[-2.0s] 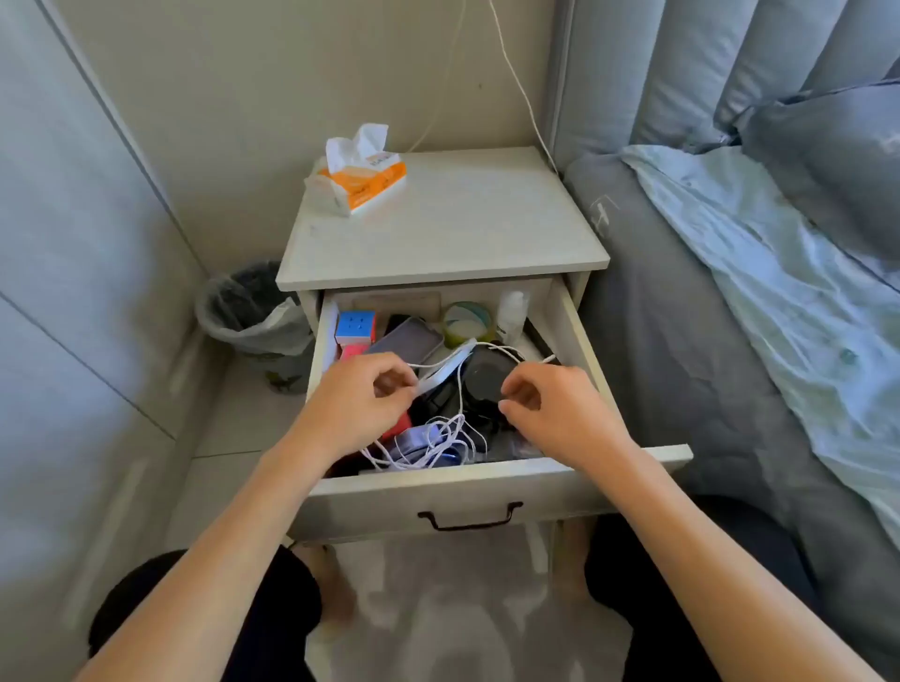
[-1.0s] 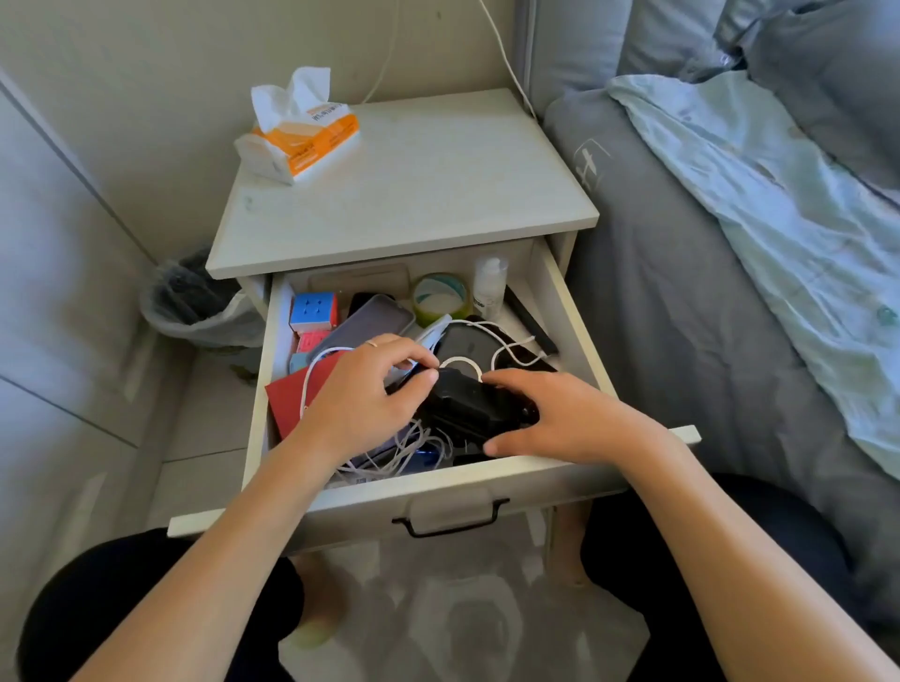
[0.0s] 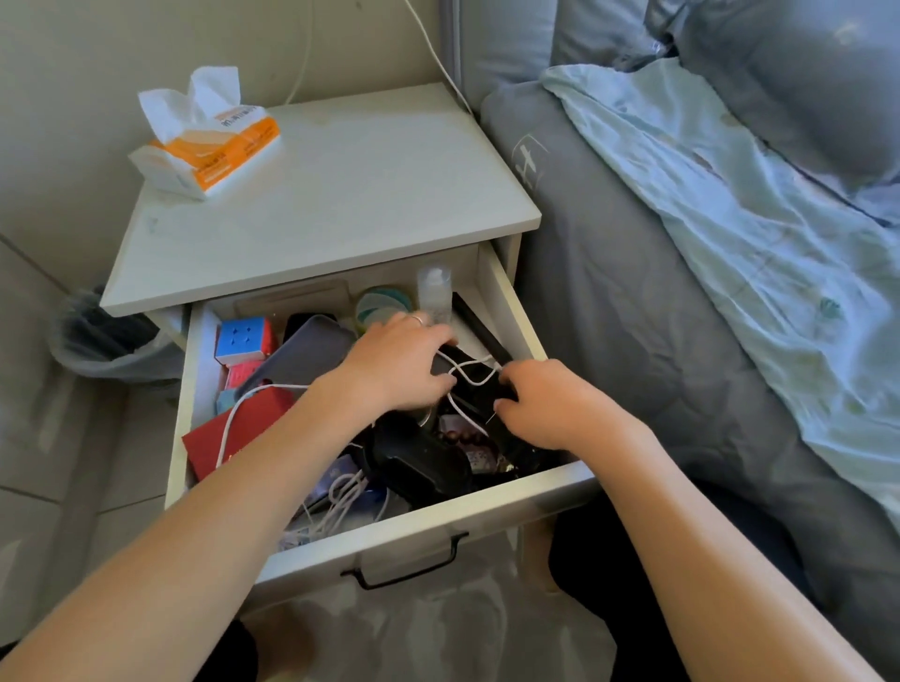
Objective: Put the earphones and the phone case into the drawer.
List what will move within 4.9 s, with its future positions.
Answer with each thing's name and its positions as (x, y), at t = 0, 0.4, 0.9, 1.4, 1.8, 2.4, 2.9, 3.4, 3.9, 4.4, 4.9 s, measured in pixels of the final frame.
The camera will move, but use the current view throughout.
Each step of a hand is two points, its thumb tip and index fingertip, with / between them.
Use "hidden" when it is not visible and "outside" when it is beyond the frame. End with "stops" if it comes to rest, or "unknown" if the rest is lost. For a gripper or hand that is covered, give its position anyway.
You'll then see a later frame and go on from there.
black patterned phone case: (475, 382) (443, 367) (431, 368) (459, 360) (479, 353) (253, 349) (214, 351) (234, 343) (222, 329) (176, 337) (183, 341)
light blue phone case: (364, 346) (360, 330) (348, 332) (348, 329) (344, 340) (335, 361) (308, 408) (366, 428) (374, 429) (366, 408) (366, 408)
gray-purple phone case: (302, 359) (302, 359) (302, 359) (302, 359) (302, 359) (302, 359) (326, 378) (346, 393) (349, 417) (348, 407) (346, 395)
black phone case with ring: (404, 375) (395, 374) hidden hidden hidden (361, 414) (361, 414) (411, 430) hidden hidden hidden
multicolored puzzle cube: (245, 340) (245, 340) (245, 340) (245, 340) (245, 340) (245, 340) (245, 340) (245, 340) (245, 340) (263, 342) (284, 335)
small pink cube: (242, 374) (242, 374) (242, 374) (242, 374) (242, 374) (242, 374) (242, 374) (242, 374) (242, 374) (242, 374) (273, 379)
left hand: (455, 375)/(453, 341) (408, 378)/(388, 360) (381, 342)/(367, 356) (394, 363)/(385, 330) (453, 404)/(453, 297) (272, 388)/(248, 353) (231, 380)/(197, 362) (256, 367)/(222, 366) (242, 347)/(222, 369) (199, 346)/(169, 385) (203, 356)/(181, 381)
right hand: (493, 400)/(499, 383) (466, 415)/(470, 370) (433, 398)/(466, 352) (491, 325)/(520, 342) (494, 296)/(480, 340) (361, 349)/(365, 360) (296, 360)/(282, 324) (352, 370)/(368, 354) (334, 383)/(360, 383) (227, 380)/(241, 340) (278, 388)/(265, 336)

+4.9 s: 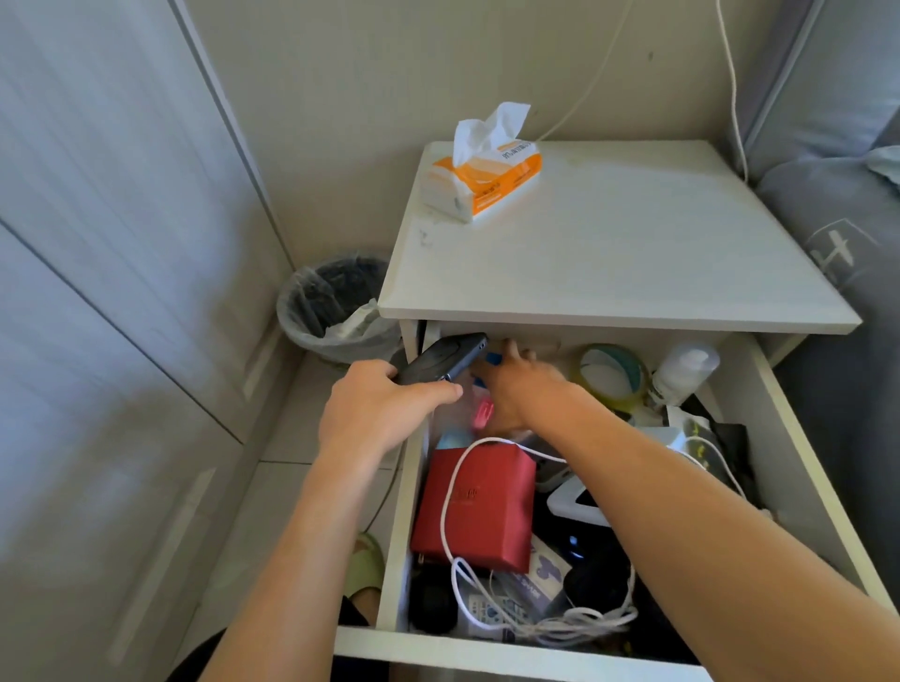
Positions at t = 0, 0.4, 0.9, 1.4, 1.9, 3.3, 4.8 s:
black patterned phone case: (440, 361) (504, 372) (545, 392) (476, 356) (496, 367) (515, 380) (519, 371)
clear phone case: hidden hidden hidden hidden (554, 375) hidden (648, 415)
multicolored puzzle cube: (488, 366) (619, 375) (721, 399) (727, 412) stops
small pink cube: (482, 412) (584, 389) (654, 414) stops
left hand: (460, 383)/(422, 397) (521, 407)/(481, 391) (570, 433)/(528, 400) (494, 385)/(457, 369) (509, 399)/(468, 382) (496, 394)/(491, 371) (609, 412)/(610, 395)
right hand: (482, 422)/(476, 364) (564, 406)/(613, 355) (682, 404)/(670, 379) (516, 404)/(514, 373) (568, 386)/(573, 366) (551, 402)/(555, 400) (668, 415)/(651, 407)

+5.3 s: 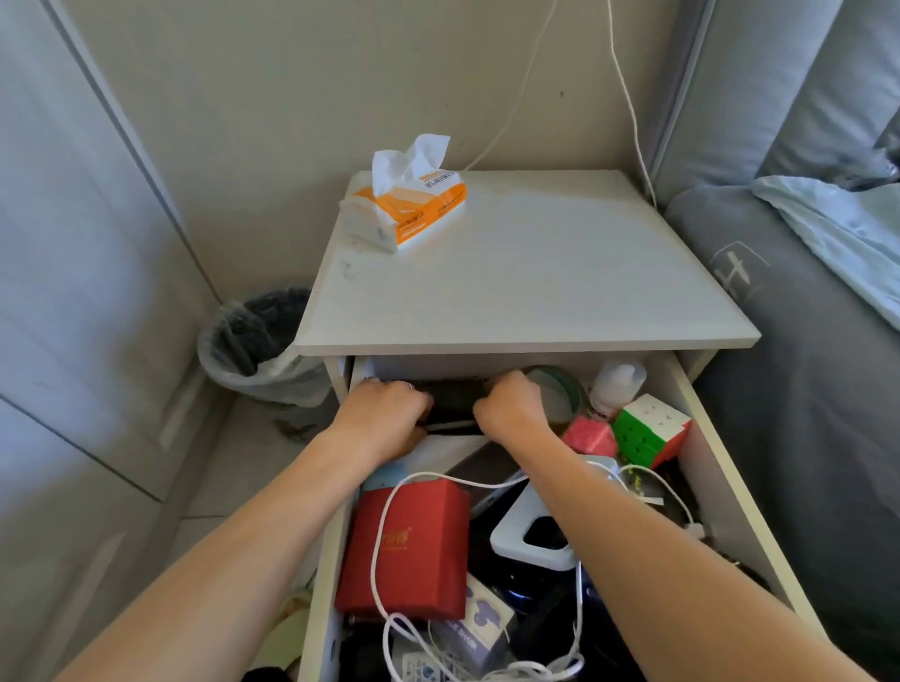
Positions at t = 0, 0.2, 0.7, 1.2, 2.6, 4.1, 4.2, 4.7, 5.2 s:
clear phone case: (450, 402) (446, 405) (441, 419) hidden hidden hidden hidden hidden hidden
light blue phone case: (537, 526) (537, 526) (552, 510) (532, 443) (529, 435) (424, 395) (424, 394) (426, 398) (432, 398)
left hand: (421, 420)/(418, 411) (403, 410)/(424, 396) (521, 497)/(545, 464) (480, 412)/(505, 419) (494, 454)/(520, 431) (410, 412)/(409, 420) (396, 412)/(410, 412) (394, 415)/(415, 412) (424, 419)/(432, 403)
right hand: (483, 404)/(485, 406) (484, 414)/(478, 407) (617, 483)/(550, 461) (609, 445)/(585, 415) (561, 399)/(550, 429) (474, 420)/(482, 402) (474, 419)/(481, 404) (478, 424)/(485, 416) (499, 420)/(497, 410)

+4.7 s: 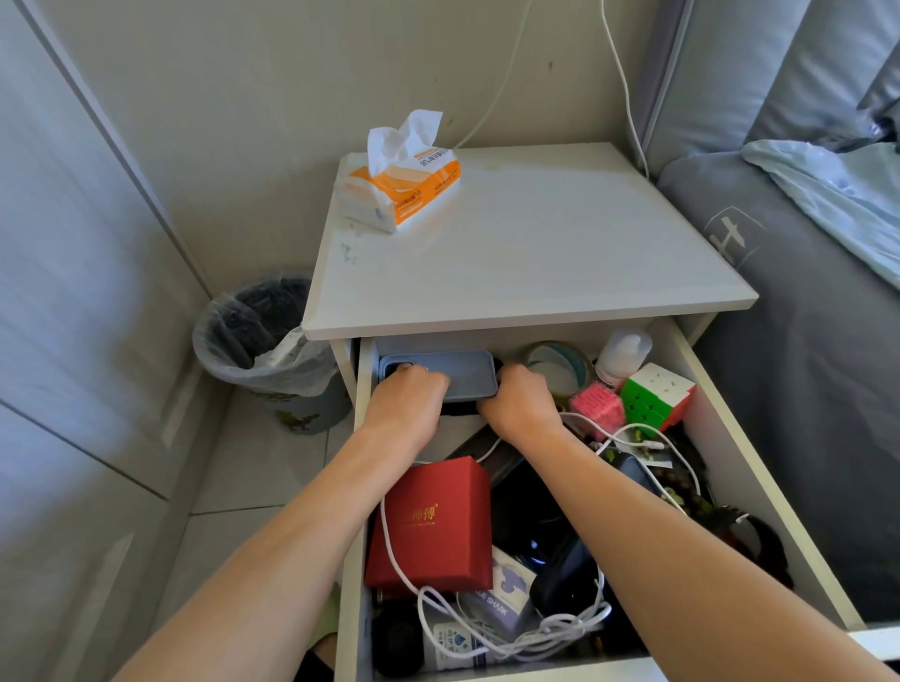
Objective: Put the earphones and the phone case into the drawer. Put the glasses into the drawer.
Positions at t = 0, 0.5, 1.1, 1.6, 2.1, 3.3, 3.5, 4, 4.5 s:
light blue phone case: (439, 375) (446, 374) (470, 403) stops
gray-purple phone case: hidden hidden (567, 419) (559, 427) (502, 386) (439, 369) (437, 368) (438, 369) (457, 380)
left hand: (407, 394)/(427, 391) (437, 397)/(443, 381) (525, 447)/(533, 445) (531, 400)/(533, 421) (478, 412)/(492, 396) (400, 389)/(409, 381) (399, 392)/(412, 380) (390, 390)/(414, 366) (531, 471)/(524, 452)
right hand: (490, 399)/(496, 391) (511, 394)/(507, 385) (600, 421)/(582, 389) (580, 426)/(575, 403) (545, 375)/(549, 375) (469, 388)/(486, 379) (470, 398)/(485, 380) (482, 397)/(490, 383) (578, 490)/(568, 455)

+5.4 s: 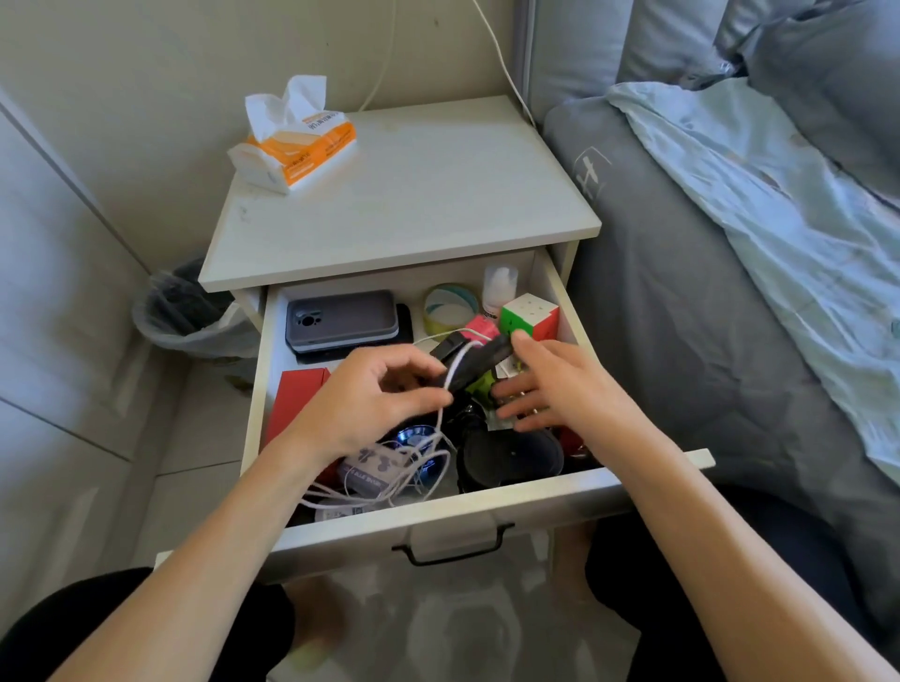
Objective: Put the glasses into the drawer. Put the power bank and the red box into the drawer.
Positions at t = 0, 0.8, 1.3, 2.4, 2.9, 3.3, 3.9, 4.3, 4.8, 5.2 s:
black phone case with ring: (471, 363) (529, 336) (366, 311) (339, 310) stops
black power bank: (398, 404) (398, 404) (398, 404) (398, 404) (398, 404) (435, 376) (392, 346) (375, 344) (395, 356) (357, 343)
white charging cable: (408, 464) (405, 482) stops
small black oval case: hidden hidden hidden (481, 365) (476, 369) (471, 372) (465, 377) (504, 373) (559, 366) (541, 371)
left hand: (451, 396)/(455, 382) (457, 389)/(474, 355) (361, 342)/(373, 326) (324, 334)/(351, 309) (346, 324)/(360, 313) (407, 402)/(412, 364) (394, 375)/(382, 336) (378, 368)/(368, 340) (390, 377)/(389, 361) (342, 397)/(333, 370)
right hand: (507, 340)/(502, 354) (595, 292)/(596, 271) (415, 317)/(422, 308) (393, 344)/(399, 317) (393, 322)/(395, 306) (436, 413)/(442, 363) (438, 391)/(454, 347) (490, 378)/(481, 385) (458, 386)/(457, 368) (408, 428)/(383, 400)

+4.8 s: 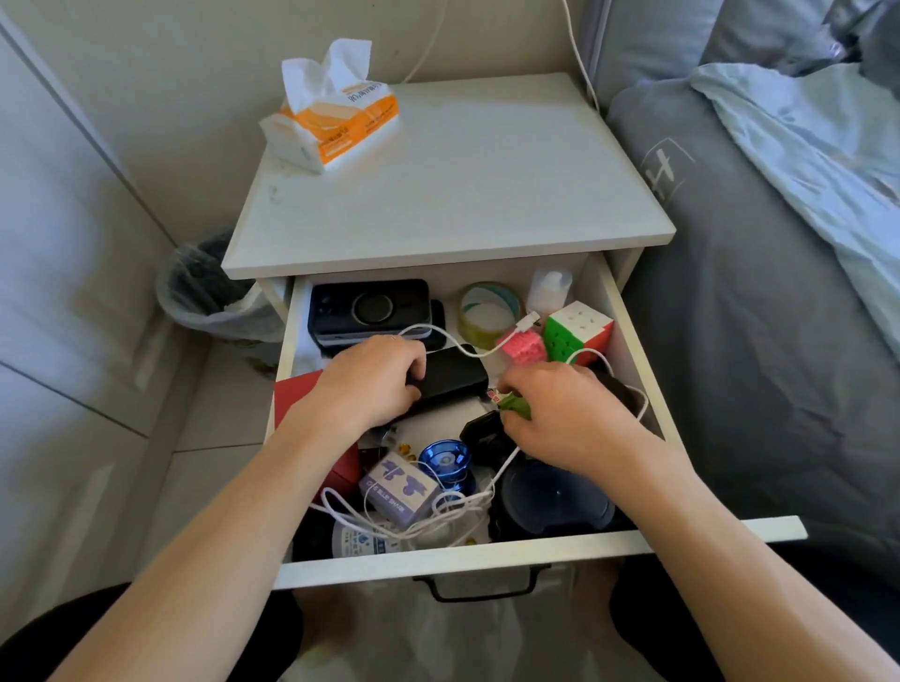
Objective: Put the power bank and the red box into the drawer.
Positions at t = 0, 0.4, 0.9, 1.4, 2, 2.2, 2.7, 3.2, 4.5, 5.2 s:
red box: (312, 426) (326, 436) (330, 385) (407, 382) (422, 365) (388, 369) (403, 360) stops
black power bank: (439, 380) (406, 381) stops
small purple and white box: (399, 488) (399, 488) (399, 488) (399, 488) (399, 488) (399, 488) (411, 440) (401, 434) (345, 427) hidden
shiny blue yo-yo: (444, 463) (444, 463) (444, 463) (444, 463) (444, 463) (444, 463) (447, 471) (442, 459) (454, 423) (440, 456)
round white 3M adhesive disc: hidden hidden hidden hidden hidden hidden hidden (403, 479) (434, 476) (395, 395)
small black oval case: (616, 394) (595, 399) stops
left hand: (421, 385)/(422, 369) (369, 409)/(361, 376) (329, 358)/(342, 332) (385, 343)/(379, 338) (385, 373)/(388, 360) (405, 414)/(408, 377) (373, 434)/(401, 423) (377, 426)/(386, 418) (416, 475)/(419, 453) (384, 390)/(391, 414)
right hand: (499, 407)/(498, 385) (440, 448)/(414, 412) (450, 406)/(431, 387) (414, 338)/(428, 321) (459, 348)/(466, 346) (456, 391)/(440, 375) (445, 493)/(439, 452) (461, 417)/(459, 410) (444, 443)/(443, 395) (426, 402)/(415, 405)

